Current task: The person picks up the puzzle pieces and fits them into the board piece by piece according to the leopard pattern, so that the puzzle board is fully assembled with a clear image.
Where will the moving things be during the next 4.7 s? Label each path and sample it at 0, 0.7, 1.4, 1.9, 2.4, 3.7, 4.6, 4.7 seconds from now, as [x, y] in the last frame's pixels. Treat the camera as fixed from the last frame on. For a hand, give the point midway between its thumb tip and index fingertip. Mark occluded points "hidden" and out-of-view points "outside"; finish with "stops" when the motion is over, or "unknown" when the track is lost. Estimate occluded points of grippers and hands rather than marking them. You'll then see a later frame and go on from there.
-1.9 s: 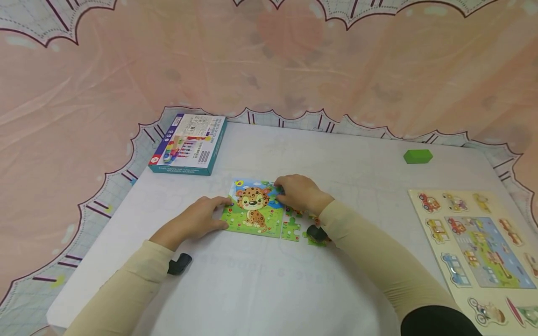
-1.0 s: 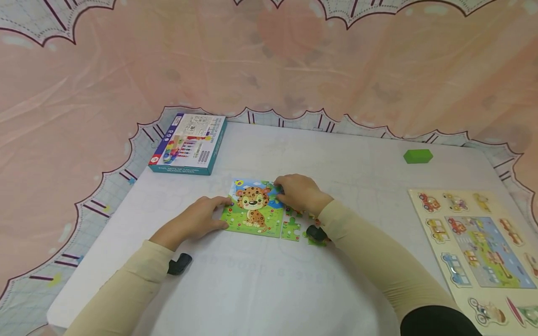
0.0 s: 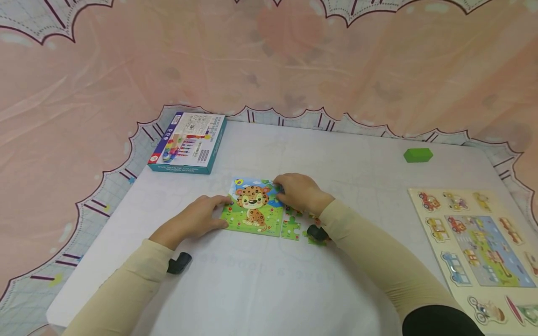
right hand: [268, 190] [268, 191] [268, 191] [268, 192] [267, 192] [284, 194] [287, 204] [287, 204]

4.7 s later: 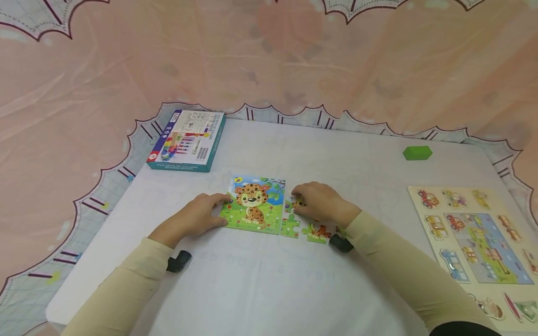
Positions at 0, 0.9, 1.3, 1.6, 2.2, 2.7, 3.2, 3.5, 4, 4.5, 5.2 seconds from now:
leopard cheek and grass puzzle piece: [293, 205] [293, 205] [294, 205] [294, 201] [293, 200] [291, 199] [281, 200] [276, 200] [263, 201] [253, 200] [242, 200]
right hand: [286, 202] [287, 202] [288, 201] [289, 199] [287, 199] [286, 199] [275, 200] [271, 201] [258, 202] [250, 201] [240, 197]

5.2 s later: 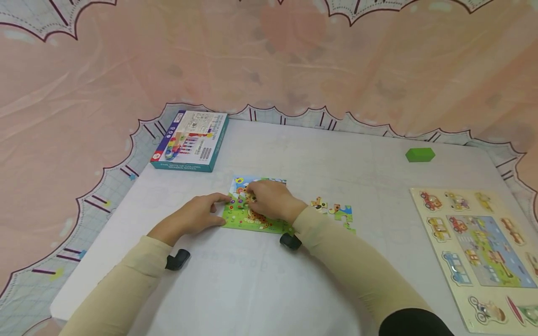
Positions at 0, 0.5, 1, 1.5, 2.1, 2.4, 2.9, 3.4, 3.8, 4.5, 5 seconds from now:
right hand: [242, 197] [238, 198] [236, 197] [236, 197] [235, 197] [235, 196] [235, 197] [237, 197] [239, 197] [256, 191] [280, 191]

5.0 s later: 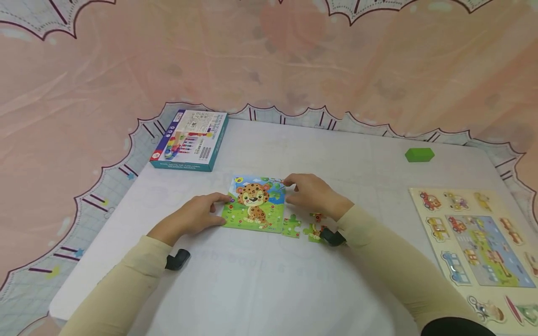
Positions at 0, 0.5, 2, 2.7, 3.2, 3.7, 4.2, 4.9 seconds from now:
leopard face puzzle piece: hidden hidden [318, 206] [314, 201] [314, 201] [313, 200] [308, 199] [292, 200]
right hand: [280, 190] [295, 197] [314, 204] [312, 202] [311, 201] [311, 199] [306, 198] [291, 198]

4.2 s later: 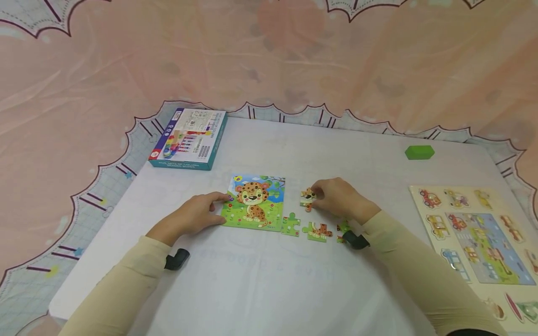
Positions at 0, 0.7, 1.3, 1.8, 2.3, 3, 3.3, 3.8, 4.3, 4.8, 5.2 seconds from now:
leopard face puzzle piece: [308, 198] [292, 199] [276, 201] [267, 200] [261, 200] [257, 199] [255, 199] stops
right hand: [306, 196] [291, 196] [274, 200] [265, 202] [260, 202] [257, 200] [255, 200] [253, 200] stops

